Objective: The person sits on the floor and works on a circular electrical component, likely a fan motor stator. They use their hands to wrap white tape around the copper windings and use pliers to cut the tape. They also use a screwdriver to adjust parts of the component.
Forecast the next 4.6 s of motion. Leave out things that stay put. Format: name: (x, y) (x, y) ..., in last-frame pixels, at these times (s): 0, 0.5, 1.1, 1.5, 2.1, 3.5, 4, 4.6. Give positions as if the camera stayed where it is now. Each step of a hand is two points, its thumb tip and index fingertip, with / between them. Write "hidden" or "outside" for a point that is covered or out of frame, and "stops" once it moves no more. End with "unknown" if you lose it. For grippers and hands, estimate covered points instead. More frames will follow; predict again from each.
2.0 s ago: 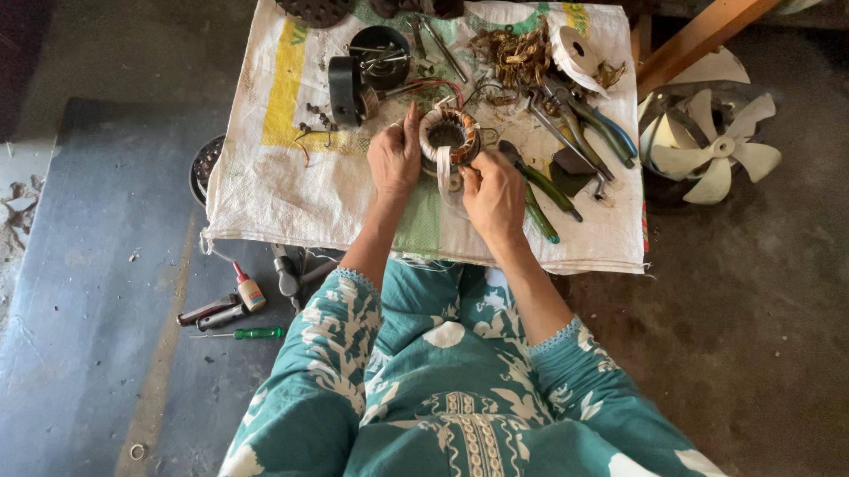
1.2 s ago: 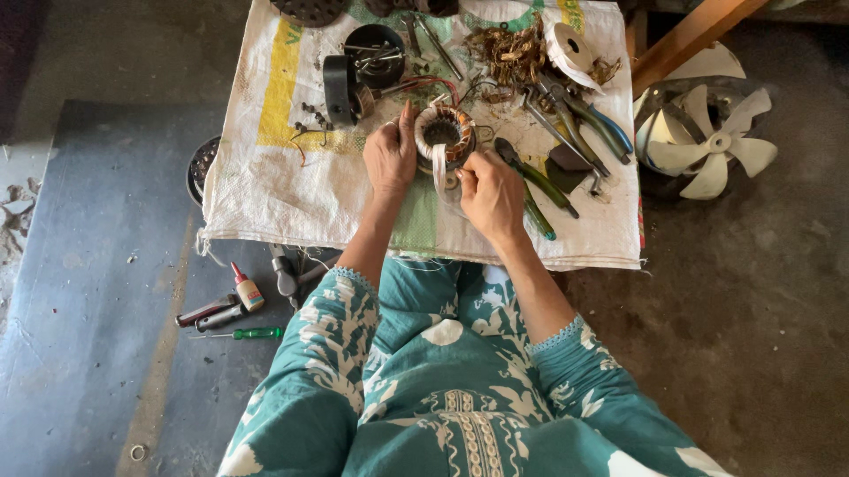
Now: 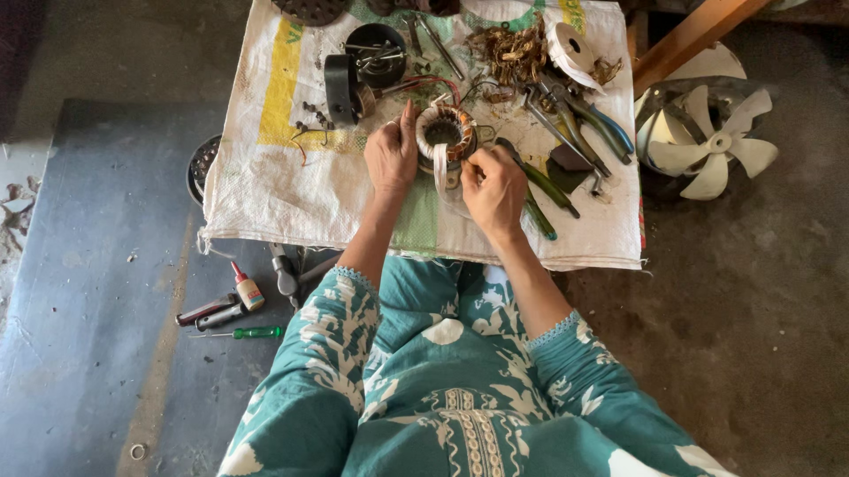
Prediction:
strip of white tape: (440, 170) (440, 170) (440, 170) (440, 170) (445, 165) (463, 133) (465, 123) (462, 164)
left hand: (410, 107)/(414, 115) (393, 110)/(395, 95) (409, 127)/(413, 101) (422, 152)/(410, 144) (453, 171)/(452, 180) (459, 165)/(453, 134) (456, 161)/(451, 127) (446, 161)/(452, 129)
right hand: (464, 161)/(472, 168) (459, 168)/(466, 164) (469, 171)/(477, 177) (497, 163)/(500, 179) (504, 157)/(511, 154) (461, 124)/(453, 122) (462, 112)/(459, 124) (457, 158)/(451, 154)

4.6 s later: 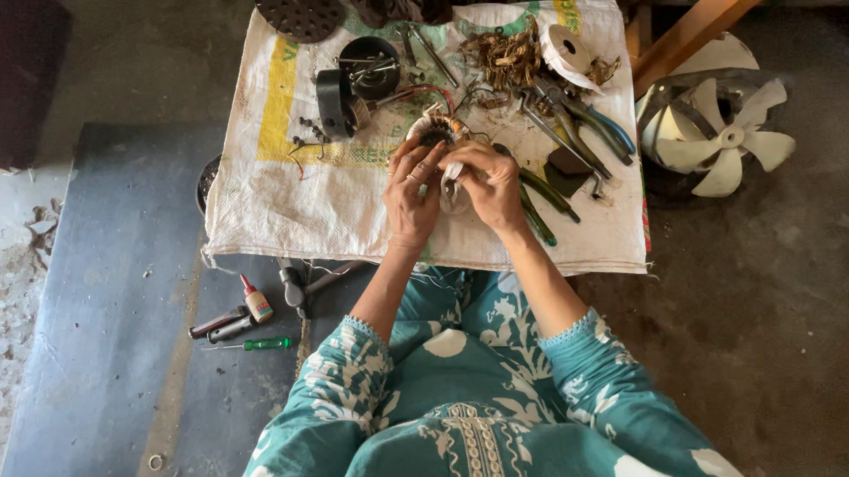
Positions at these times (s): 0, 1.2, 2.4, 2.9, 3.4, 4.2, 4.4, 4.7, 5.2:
left hand: (439, 173)/(442, 141) (480, 175)/(477, 140) (496, 137)/(481, 90) (506, 137)/(477, 85) (502, 131)/(476, 84) (520, 170)/(559, 136) (522, 169)/(553, 133) (505, 171)/(548, 140) (498, 175)/(528, 126)
right hand: (449, 169)/(443, 166) (482, 182)/(481, 163) (429, 203)/(504, 138) (404, 187)/(483, 131) (414, 179)/(472, 127) (451, 212)/(472, 128) (467, 211)/(470, 122) (451, 200)/(454, 136) (443, 199)/(474, 115)

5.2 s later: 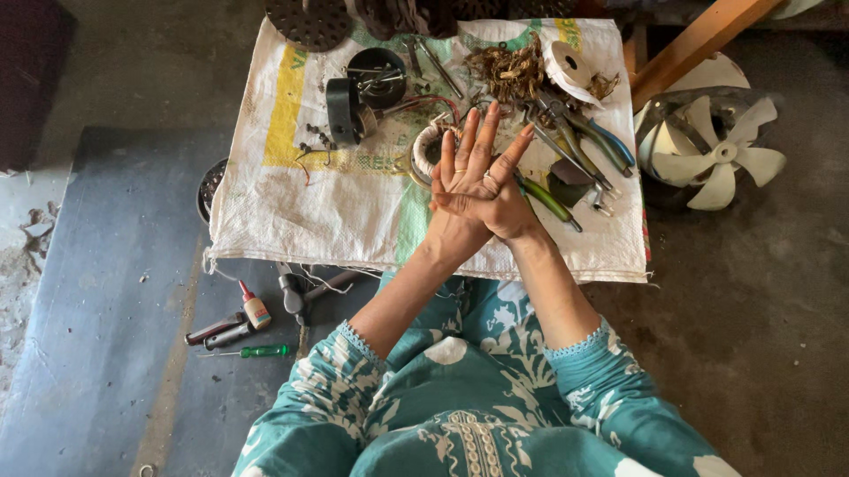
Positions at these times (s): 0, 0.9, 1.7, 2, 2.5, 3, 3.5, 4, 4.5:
left hand: (499, 179)/(530, 131) (487, 201)/(481, 147) (500, 196)/(506, 147) (501, 173)/(514, 127) (519, 156)/(498, 99) (511, 161)/(505, 118) (497, 186)/(499, 146) (494, 202)/(501, 161) (399, 141)/(393, 113)
right hand: (445, 202)/(476, 121) (483, 116)/(470, 158) (504, 158)/(467, 163) (509, 138)/(446, 150) (539, 161)/(435, 165) (532, 160)/(452, 148) (525, 158)/(447, 193) (527, 179)/(453, 206) (561, 149)/(524, 155)

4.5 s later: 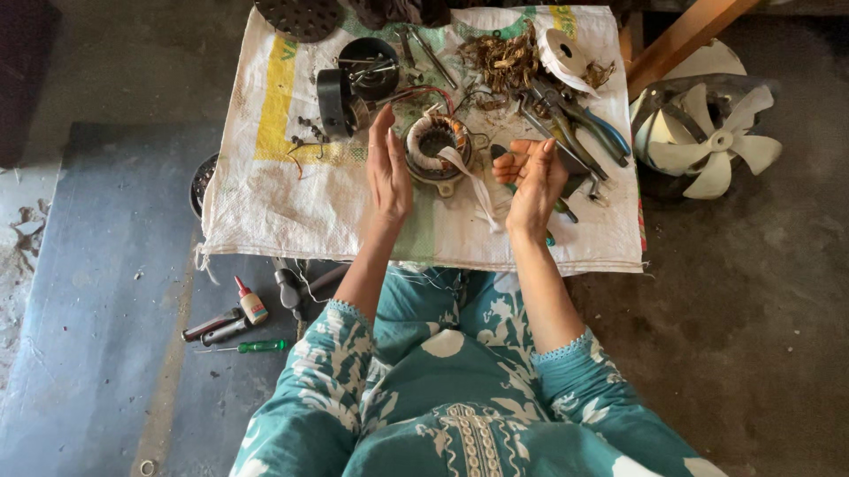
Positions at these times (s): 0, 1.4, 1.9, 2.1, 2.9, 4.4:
strip of white tape: (475, 186) (475, 186) (475, 186) (475, 186) hidden (444, 156)
left hand: (392, 134)/(386, 106) (418, 139)/(399, 122) (416, 139)/(402, 128) (416, 138)/(403, 127) (472, 171)/(465, 150) (481, 163)/(485, 166)
right hand: (555, 142)/(518, 148) (494, 157)/(495, 150) (473, 173)/(487, 166) (472, 187)/(490, 173) (482, 169)/(487, 174) (484, 173)/(486, 179)

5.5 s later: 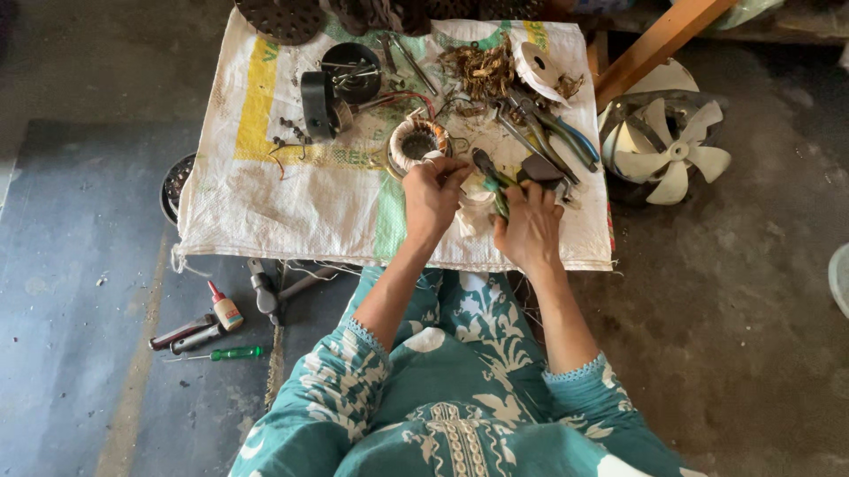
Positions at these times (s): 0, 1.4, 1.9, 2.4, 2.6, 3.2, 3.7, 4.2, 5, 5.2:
green-handled cutting pliers: (503, 187) (512, 198) (510, 192) (503, 182) (505, 180) (507, 184) (519, 174) (491, 183) stops
left hand: (463, 170)/(464, 164) (475, 161)/(477, 156) (473, 159)/(475, 152) (471, 153)/(473, 143) (474, 150)/(476, 139) (479, 150)/(484, 139) (474, 148)/(476, 138) (472, 174)/(474, 170) (477, 187)/(476, 184) (477, 194)/(471, 191)
right hand: (499, 219)/(512, 197) (522, 232)/(505, 208) (515, 224)/(501, 198) (507, 209)/(499, 200) (505, 203)/(500, 196) (472, 214)/(492, 197) (480, 198)/(497, 191) (495, 173)/(513, 159) (490, 173)/(490, 173) (486, 175)/(487, 179)

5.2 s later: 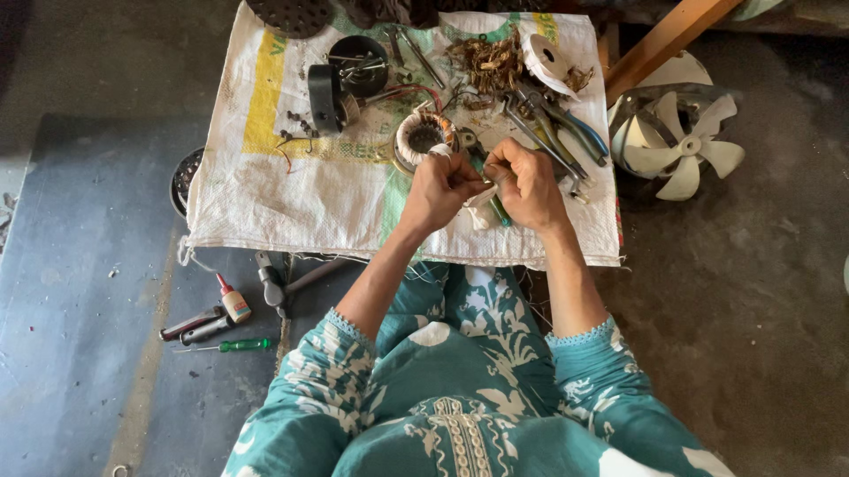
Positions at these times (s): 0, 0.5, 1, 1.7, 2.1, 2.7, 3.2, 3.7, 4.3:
strip of white tape: (479, 200) (479, 200) (479, 200) (479, 200) (479, 200) (484, 194) (441, 175) (440, 182) (443, 183)
left hand: (482, 184)/(475, 182) (469, 187)/(467, 185) (467, 170)/(461, 170) (475, 165)/(464, 169) (478, 168)/(458, 158) (460, 166)/(455, 150) (439, 192)/(418, 168) (428, 196)/(434, 178) (428, 201)/(435, 181)
right hand: (491, 165)/(492, 169) (489, 172)/(489, 172) (467, 186)/(465, 181) (507, 168)/(508, 166) (504, 169)/(504, 167) (500, 172)/(503, 169) (468, 181)/(467, 170) (464, 184)/(464, 180) (449, 185)/(451, 182)

